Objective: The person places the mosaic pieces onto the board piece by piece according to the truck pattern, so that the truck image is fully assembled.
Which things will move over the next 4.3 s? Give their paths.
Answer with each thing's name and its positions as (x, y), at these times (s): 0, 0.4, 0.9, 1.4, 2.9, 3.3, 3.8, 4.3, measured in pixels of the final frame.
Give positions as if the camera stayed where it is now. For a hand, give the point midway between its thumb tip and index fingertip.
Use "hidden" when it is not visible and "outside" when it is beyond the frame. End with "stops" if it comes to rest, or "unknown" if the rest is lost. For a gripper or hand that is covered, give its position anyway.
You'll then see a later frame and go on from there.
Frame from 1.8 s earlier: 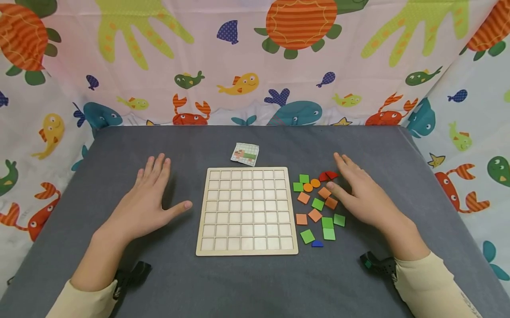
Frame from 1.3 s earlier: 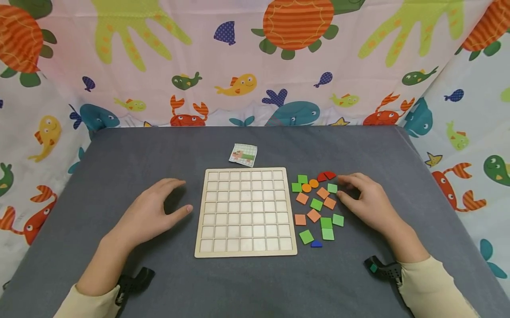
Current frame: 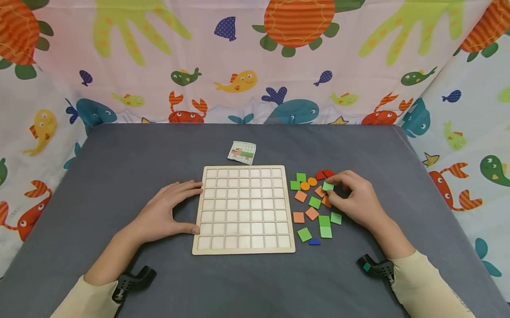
light green square tile: (328, 186) (317, 188) (301, 194) (283, 201) stops
right hand: (329, 188) (317, 190) (301, 196) (285, 201) (282, 203) (288, 195) (294, 186) (291, 189)

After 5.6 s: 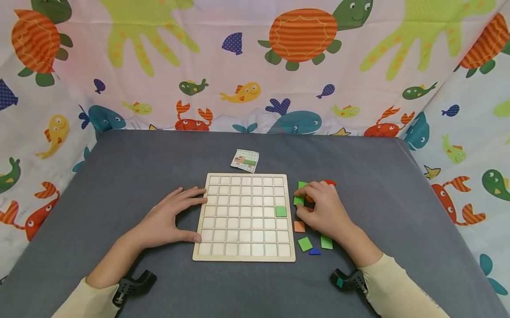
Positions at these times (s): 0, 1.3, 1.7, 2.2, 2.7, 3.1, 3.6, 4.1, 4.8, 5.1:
green square tile: (299, 201) (287, 214) (284, 217) stops
right hand: (297, 201) (287, 214) (283, 217) (282, 219) (285, 212) (292, 199) (300, 189) stops

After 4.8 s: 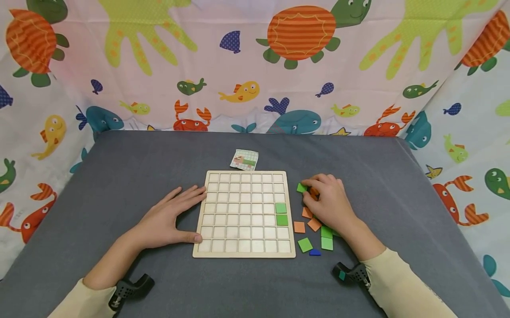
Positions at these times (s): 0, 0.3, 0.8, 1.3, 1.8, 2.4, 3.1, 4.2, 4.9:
green square tile: (302, 188) (302, 188) (287, 194) (270, 206) stops
right hand: (303, 188) (303, 188) (290, 195) (272, 207) (271, 209) (278, 209) (292, 230) (303, 247) (300, 238)

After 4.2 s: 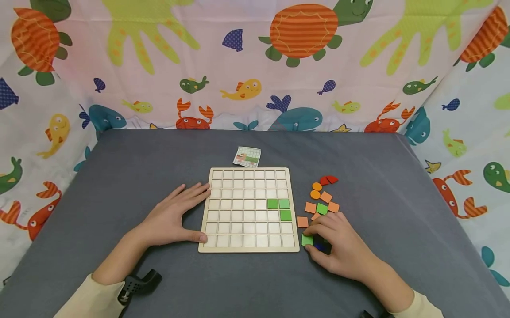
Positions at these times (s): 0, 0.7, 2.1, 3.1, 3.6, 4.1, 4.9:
green square tile: (308, 239) (303, 233) (273, 215) stops
right hand: (306, 241) (304, 232) (273, 216) (272, 217) (274, 217) (288, 214) (321, 208)

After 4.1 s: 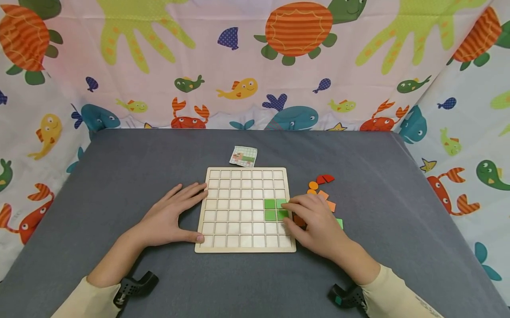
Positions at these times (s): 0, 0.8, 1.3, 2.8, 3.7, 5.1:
green square tile: (318, 208) (317, 208) (318, 208) (303, 207) (260, 214) (258, 215)
right hand: (285, 214) (317, 207) (319, 207) (304, 207) (262, 214) (259, 215)

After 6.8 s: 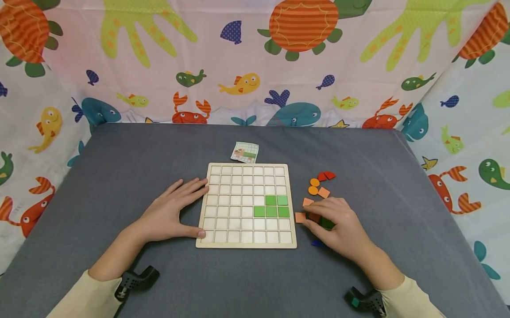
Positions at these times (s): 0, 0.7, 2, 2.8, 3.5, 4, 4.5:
green square tile: (327, 223) (326, 221) (326, 216) (305, 214) (285, 207) (270, 202) (259, 200)
right hand: (305, 217) (327, 219) (327, 217) (307, 213) (287, 207) (273, 201) (262, 198)

